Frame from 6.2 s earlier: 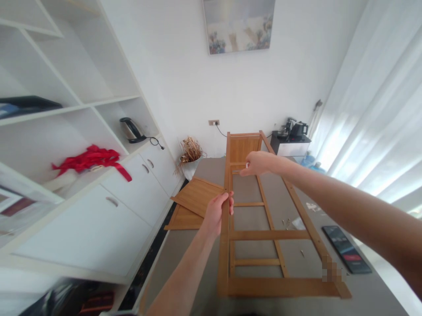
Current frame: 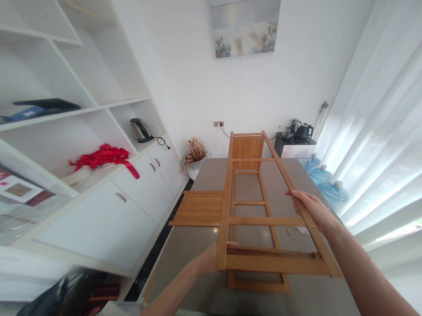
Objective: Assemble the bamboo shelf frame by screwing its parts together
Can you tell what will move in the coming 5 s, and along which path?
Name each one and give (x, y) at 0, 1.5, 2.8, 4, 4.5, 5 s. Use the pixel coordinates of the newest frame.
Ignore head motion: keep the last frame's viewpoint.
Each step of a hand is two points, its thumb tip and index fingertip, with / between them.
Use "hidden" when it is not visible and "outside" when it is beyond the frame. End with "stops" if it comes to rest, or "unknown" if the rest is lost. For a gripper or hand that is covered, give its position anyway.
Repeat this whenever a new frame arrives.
bamboo slatted shelf panel: (270, 253) (268, 254) (267, 255) (267, 244) stops
left hand: (236, 270)/(242, 249) (240, 255)/(245, 248) (242, 259)/(250, 253) (240, 239)/(243, 231) stops

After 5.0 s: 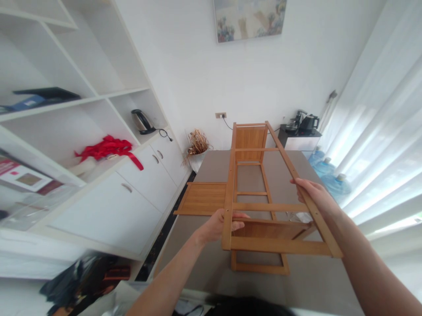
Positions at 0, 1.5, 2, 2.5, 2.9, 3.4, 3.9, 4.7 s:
bamboo shelf frame: (258, 196) (257, 196) (258, 197) (273, 193) (277, 192) (279, 191) (279, 190) (277, 182)
bamboo slatted shelf panel: (270, 231) (270, 232) (280, 231) (280, 231) (277, 227) (281, 224) (282, 227) (281, 220)
left hand: (244, 226)/(247, 220) (233, 230)/(240, 218) (234, 207)/(240, 193) (311, 262)/(305, 230) (315, 263)/(314, 242) (313, 263)/(312, 244) (300, 263)/(300, 229) (299, 253)/(298, 234)

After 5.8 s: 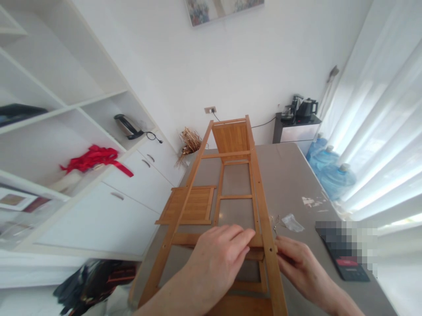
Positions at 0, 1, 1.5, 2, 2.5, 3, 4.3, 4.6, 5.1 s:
bamboo shelf frame: (228, 206) (227, 213) (222, 222) (224, 237) (216, 244) (218, 241) (227, 230) (229, 228) (224, 228)
bamboo slatted shelf panel: (228, 255) (225, 256) (225, 262) (230, 269) (225, 264) stops
left hand: (246, 247)/(256, 238) (247, 258)/(258, 248) (247, 267)/(256, 254) (230, 272)/(242, 248) outside/(255, 312) outside/(252, 305) (252, 282)/(257, 257) (249, 272)/(256, 254) (245, 271)/(253, 254)
right hand: (271, 257)/(270, 267) (271, 268)/(269, 276) (273, 274)/(271, 282) (276, 275)/(276, 284) (275, 276)/(275, 286) (272, 277)/(269, 284) (275, 278)/(268, 278) (294, 251)/(289, 250) (291, 258)/(291, 260)

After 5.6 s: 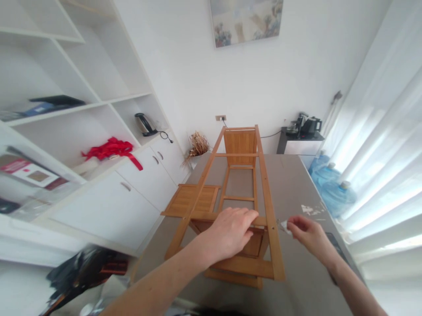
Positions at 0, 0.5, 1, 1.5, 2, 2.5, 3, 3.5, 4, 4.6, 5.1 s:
bamboo shelf frame: (235, 198) (232, 199) (231, 201) (229, 202) (229, 204) (229, 203) (227, 205) (227, 205) (227, 205) (224, 204) (223, 205)
small metal screw: (288, 226) (275, 225) (272, 228) (271, 228) (270, 228) (269, 228) (268, 229) (269, 229) (269, 228) (265, 230) (264, 230)
left hand: (250, 232)/(257, 224) (249, 231)/(256, 224) (250, 232)/(247, 237) (250, 244)/(250, 242) (255, 240)/(250, 246) (258, 237)/(251, 243) (257, 241)/(250, 249) (255, 241)/(248, 248) (255, 240)/(245, 245) (253, 239)/(243, 243) (251, 238)/(243, 245)
right hand: (287, 227)/(287, 232) (276, 226)/(274, 227) (277, 231)/(275, 235) (277, 232)/(275, 236) (275, 235)/(272, 236) (274, 233)/(272, 237) (274, 233)/(273, 238) (275, 233)/(276, 238) (274, 232)/(273, 238) (270, 235)/(272, 240) (267, 233)/(270, 237)

